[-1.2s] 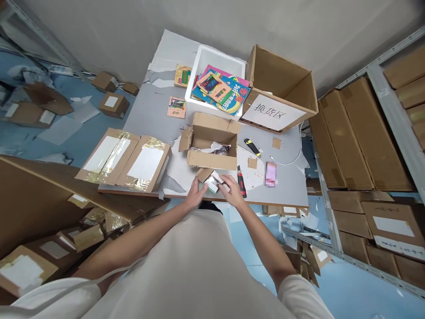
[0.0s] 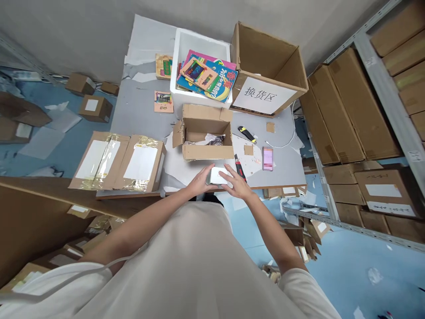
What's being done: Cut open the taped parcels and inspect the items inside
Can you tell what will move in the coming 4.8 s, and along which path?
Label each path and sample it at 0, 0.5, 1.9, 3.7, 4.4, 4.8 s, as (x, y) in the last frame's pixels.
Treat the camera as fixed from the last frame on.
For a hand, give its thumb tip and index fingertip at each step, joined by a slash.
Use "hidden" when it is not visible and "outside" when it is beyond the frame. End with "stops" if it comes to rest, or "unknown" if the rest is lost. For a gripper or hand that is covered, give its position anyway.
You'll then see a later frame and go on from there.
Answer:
small white and green product box: (218, 175) (218, 175) (264, 78) (270, 79) stops
open cardboard box with packing paper: (207, 136) (207, 136) (207, 136) (230, 161) (292, 234) (290, 246)
left hand: (218, 187)/(215, 164) (214, 184)/(214, 165) (198, 146)/(201, 131) (207, 181)/(196, 158) (288, 215)/(288, 202) (286, 230)/(290, 217)
right hand: (222, 186)/(218, 174) (219, 189)/(220, 177) (271, 63)/(276, 63) (241, 193)/(251, 182) (306, 262)/(317, 264) (298, 261)/(315, 273)

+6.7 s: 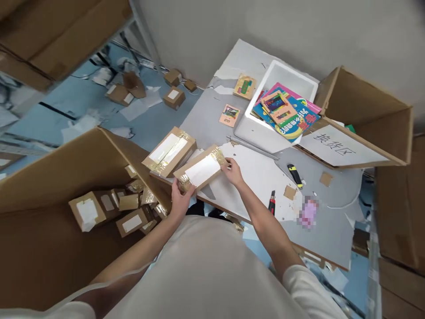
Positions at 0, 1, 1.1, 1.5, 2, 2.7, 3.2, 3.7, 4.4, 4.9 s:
narrow taped cardboard parcel: (201, 170) (240, 185) (240, 185) (243, 191) (242, 188) (245, 193) (246, 192) (245, 187) stops
left hand: (194, 185)/(181, 172) (227, 193)/(226, 175) (227, 192)/(226, 175) (232, 184)/(228, 175) (223, 187)/(223, 179) (233, 186)/(226, 188) (230, 186)/(230, 184) (230, 193)/(229, 185) (224, 187)/(225, 181) (230, 192)/(226, 187)
right hand: (222, 165)/(224, 159) (251, 208)/(261, 193) (251, 207)/(260, 192) (264, 201)/(260, 199) (265, 208)/(264, 200) (269, 204)/(262, 208) unknown

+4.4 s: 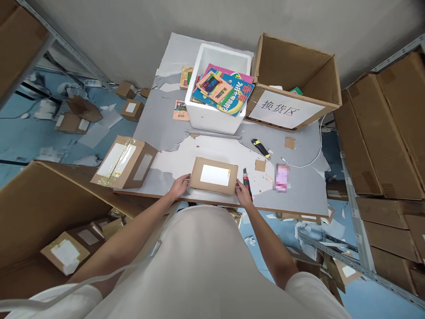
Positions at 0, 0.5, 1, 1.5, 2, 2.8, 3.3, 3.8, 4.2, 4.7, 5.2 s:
red and black utility knife: (246, 183) (246, 183) (246, 184) (253, 169) (210, 173) (208, 169) (246, 178) (262, 178) (252, 182) (249, 178) (252, 183)
left hand: (190, 180)/(192, 175) (192, 182)/(192, 179) (198, 178)/(192, 172) (200, 187)/(203, 177) (201, 189)/(205, 177) (201, 186)/(206, 176) (198, 183)/(206, 176) (202, 184)/(207, 176) (219, 183)/(213, 158) (219, 182)/(216, 156) (220, 181)/(216, 156)
right hand: (236, 186)/(234, 178) (231, 189)/(230, 187) (245, 181)/(247, 179) (251, 177)/(254, 165) (221, 176)/(204, 171) (216, 172)/(201, 166) (256, 179)/(239, 174) (266, 187)/(262, 173) (251, 185)/(252, 172) (248, 183)/(247, 169) (248, 185)/(245, 171)

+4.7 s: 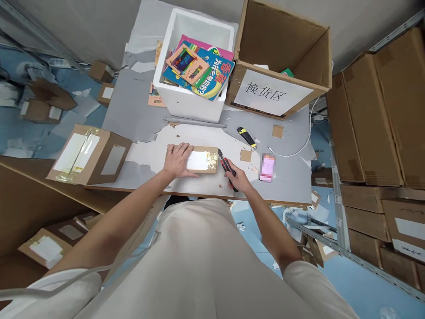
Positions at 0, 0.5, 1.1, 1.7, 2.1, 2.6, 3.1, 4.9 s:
narrow taped cardboard parcel: (193, 160) (194, 160) (192, 159) (181, 156) (184, 156) (182, 153) (184, 154) (185, 154)
red and black utility knife: (228, 170) (231, 175) (237, 189) (201, 165) (194, 185) (215, 151) (215, 171) (211, 168)
left hand: (198, 175)/(194, 147) (198, 174)/(194, 147) (200, 174)/(194, 146) (169, 168)/(171, 156) (179, 141)/(182, 127) (162, 160)/(155, 148) (181, 169)/(180, 141) unknown
right hand: (228, 175)/(229, 161) (228, 177)/(226, 163) (234, 192)/(237, 180) (198, 167)/(203, 165) (193, 186)/(195, 183) (213, 152)/(216, 151) (214, 173)/(221, 161) (204, 171)/(212, 168)

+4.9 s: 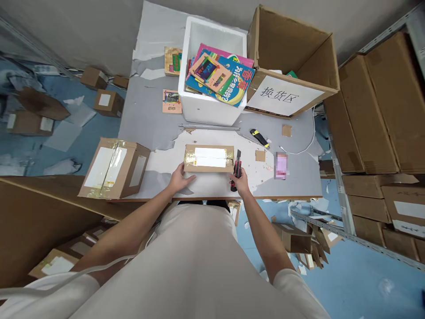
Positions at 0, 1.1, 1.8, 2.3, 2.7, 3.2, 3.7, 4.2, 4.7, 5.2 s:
narrow taped cardboard parcel: (209, 159) (215, 168) (216, 168) (215, 166) (217, 168) (217, 169) (219, 171) (218, 168) (219, 168) (219, 159)
red and black utility knife: (236, 171) (241, 180) (231, 167) (214, 169) (236, 172) (259, 179) (253, 182) (248, 179) (246, 182) (237, 175)
right hand: (230, 174)/(235, 170) (234, 183)/(239, 182) (232, 173)/(229, 163) (218, 173)/(203, 168) (243, 176)/(226, 171) (270, 187)/(257, 175) (258, 189)/(254, 175) (253, 188)/(248, 175) (251, 193)/(246, 179) (238, 175)/(238, 172)

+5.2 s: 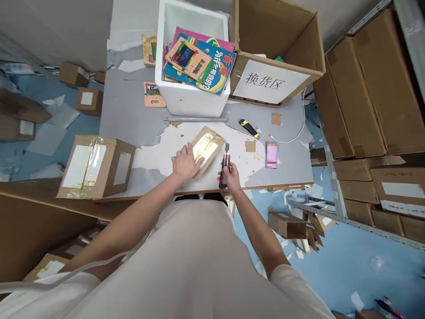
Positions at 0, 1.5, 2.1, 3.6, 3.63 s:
red and black utility knife: (224, 166) (238, 148) (229, 155) (241, 163) (240, 162)
left hand: (203, 158)/(190, 143) (189, 158)/(182, 138) (205, 165)/(195, 140) (201, 169)/(203, 157) (201, 170)/(202, 158)
right hand: (224, 166)/(226, 163) (234, 151)/(235, 148) (234, 166)/(231, 151) (242, 172)/(245, 162) (242, 171)/(244, 162)

